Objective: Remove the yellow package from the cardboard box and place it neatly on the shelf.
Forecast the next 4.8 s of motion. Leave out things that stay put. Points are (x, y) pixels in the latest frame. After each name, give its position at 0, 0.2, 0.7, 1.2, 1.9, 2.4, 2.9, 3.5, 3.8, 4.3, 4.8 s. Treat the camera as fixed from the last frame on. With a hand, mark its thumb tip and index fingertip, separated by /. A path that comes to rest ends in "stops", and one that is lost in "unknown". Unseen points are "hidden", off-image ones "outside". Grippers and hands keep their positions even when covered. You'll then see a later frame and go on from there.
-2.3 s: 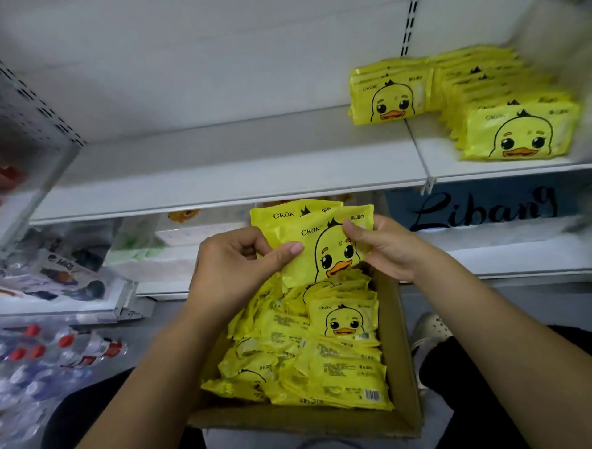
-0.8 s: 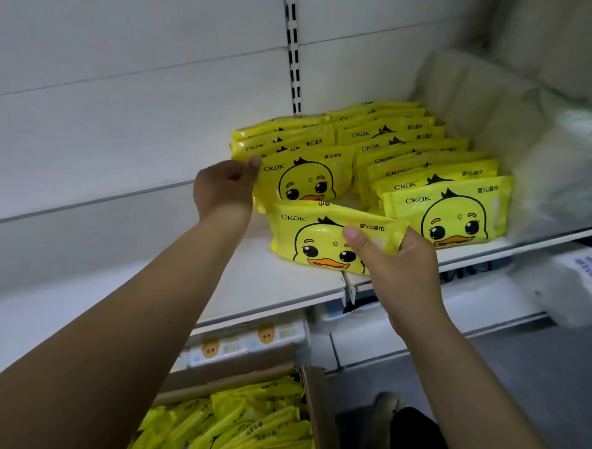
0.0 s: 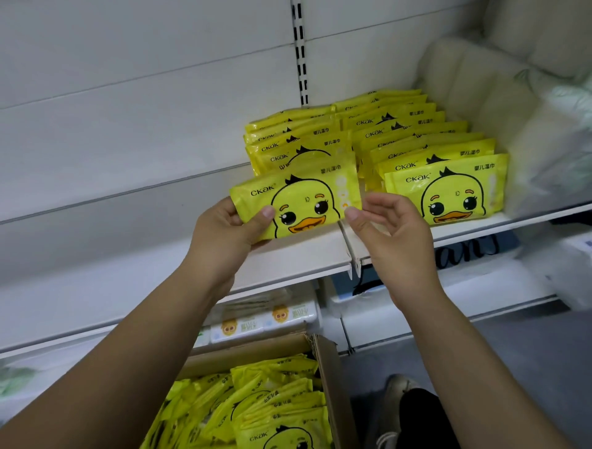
yellow duck wipes pack: (298, 199) (308, 187) (312, 174) stops
left hand: (270, 212)/(268, 198) (284, 196)/(280, 184) (287, 180)/(283, 189) (283, 186)/(259, 180) (175, 411)/(165, 374) outside outside outside outside outside outside
right hand: (347, 209)/(365, 196) (342, 214)/(355, 198) (342, 216)/(349, 200) (322, 227)/(333, 203) (249, 399)/(254, 347) outside outside outside outside outside outside

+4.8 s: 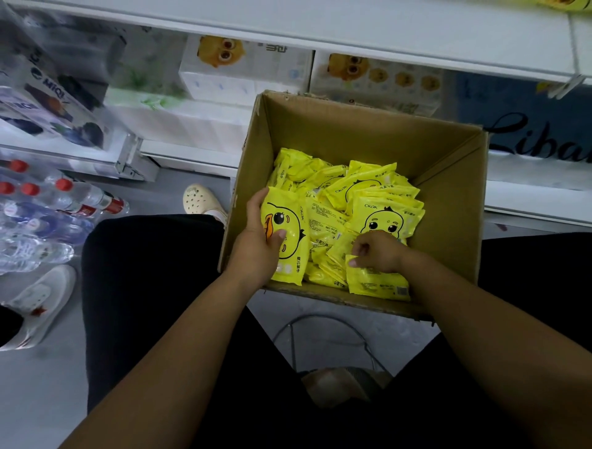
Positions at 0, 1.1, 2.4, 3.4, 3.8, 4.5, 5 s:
yellow duck wipes pack: (285, 235) (267, 232) (258, 214) (382, 98) (406, 147) (447, 73) outside
yellow duck wipes pack: (377, 275) (308, 235) (342, 209) (435, 149) (468, 91) (560, 12) outside
left hand: (281, 229)/(268, 189) (281, 232)/(295, 248) (296, 214)/(292, 215) (404, 95)/(422, 128) (479, 47)/(429, 108) outside/(506, 41) outside
right hand: (349, 265)/(354, 259) (338, 246)/(335, 219) (406, 207)/(386, 195) (526, 86)/(519, 137) (587, 15)/(503, 75) outside outside

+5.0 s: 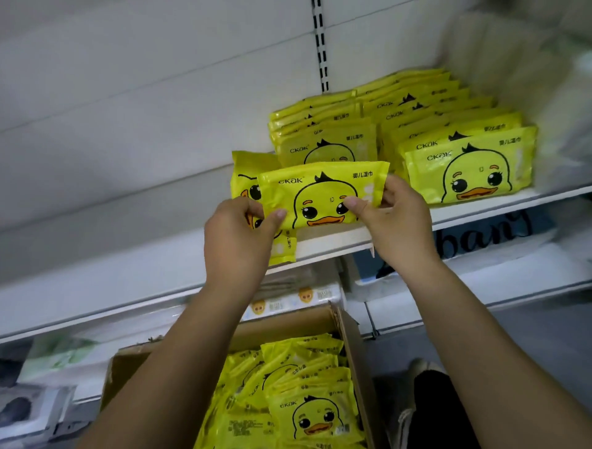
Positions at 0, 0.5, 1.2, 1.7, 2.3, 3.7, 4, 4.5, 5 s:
yellow duck wipes pack: (259, 206) (249, 198) (243, 228) (293, 284) (296, 287) (352, 220) (333, 191) (339, 181) (344, 184)
yellow duck wipes pack: (324, 195) (327, 170) (329, 163) stops
left hand: (280, 205)/(264, 217) (261, 202)/(239, 195) (246, 231)/(208, 241) (211, 256)/(242, 273) (197, 263)/(193, 321) (341, 231)/(324, 215) (324, 201)/(311, 188) (328, 185)/(292, 177) (285, 239)/(255, 217)
right hand: (339, 191)/(359, 194) (346, 168)/(369, 158) (316, 198)/(322, 212) (346, 218)/(327, 233) (356, 210)/(334, 231) (417, 204)/(415, 189) (432, 194)/(453, 177) (423, 198)/(458, 183) (364, 232)/(383, 215)

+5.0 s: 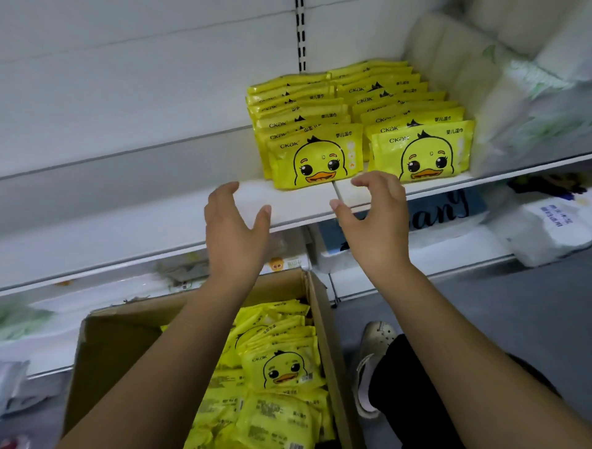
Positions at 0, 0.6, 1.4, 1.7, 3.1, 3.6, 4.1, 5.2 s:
yellow duck wipes pack: (283, 366) (283, 366) (269, 362) (268, 365) outside outside (230, 437) (288, 237)
yellow duck wipes pack: hidden hidden hidden hidden outside outside outside (233, 332)
left hand: (265, 204)/(237, 183) (157, 425)/(133, 399) outside outside outside outside outside (227, 221)/(251, 244)
right hand: (335, 200)/(351, 186) (255, 379)/(252, 335) (266, 380)/(260, 338) (265, 389)/(262, 341) outside outside/(216, 443) (261, 429)/(256, 404) (330, 181)/(319, 185)

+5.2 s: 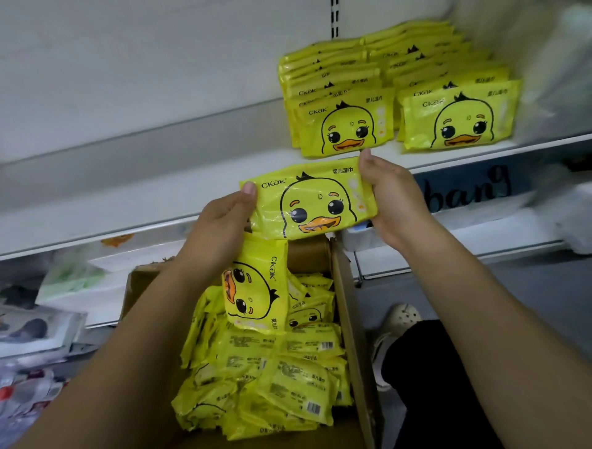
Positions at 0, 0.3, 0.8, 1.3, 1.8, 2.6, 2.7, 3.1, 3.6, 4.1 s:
yellow duck wipes pack: (311, 198) (322, 161) (340, 149) (350, 134) (345, 135) (350, 134) stops
yellow duck wipes pack: (256, 282) (295, 240) (308, 243) (302, 211) (316, 195) (270, 232) (261, 243) (241, 245) (217, 239) (195, 233)
left hand: (253, 178)/(275, 204) (271, 145)/(297, 164) (299, 171)/(310, 191) (313, 134)/(306, 163) (313, 134)/(309, 155) (200, 208)/(216, 222) (186, 216)/(208, 232) (198, 241)/(209, 245) (199, 265)/(204, 251) (185, 267)/(192, 259)
right hand: (354, 139)/(344, 150) (375, 152)/(361, 158) (393, 141)/(385, 143) (393, 135)/(398, 143) (363, 154)/(373, 149) (314, 207)/(312, 221) (306, 211)/(307, 224) (286, 197)/(287, 211) (276, 212)/(272, 218) (269, 205)/(264, 206)

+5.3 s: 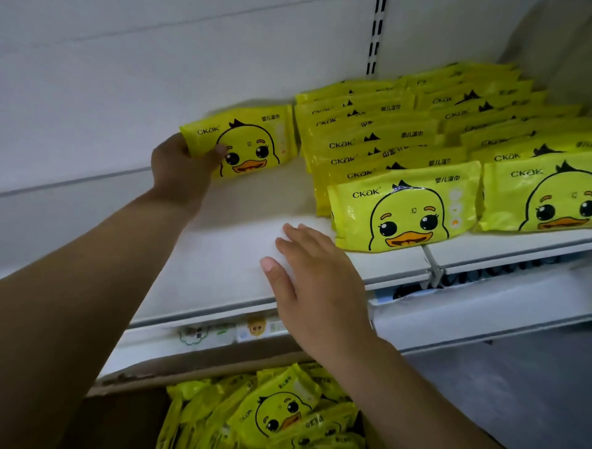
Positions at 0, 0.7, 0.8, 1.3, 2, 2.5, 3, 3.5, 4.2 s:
yellow duck wipes pack: (242, 143) (244, 132) (243, 132) (196, 160) hidden hidden hidden hidden hidden
yellow duck wipes pack: (276, 407) (276, 407) (276, 407) (276, 407) (276, 409) outside outside outside outside
left hand: (223, 143)/(215, 138) (227, 135)/(198, 137) (222, 143)/(192, 145) (127, 380)/(102, 356) outside outside outside outside outside
right hand: (272, 254)/(280, 243) (276, 251)/(280, 242) (274, 253)/(280, 241) (230, 414)/(230, 394) outside/(286, 427) outside outside (248, 440)/(256, 424) outside

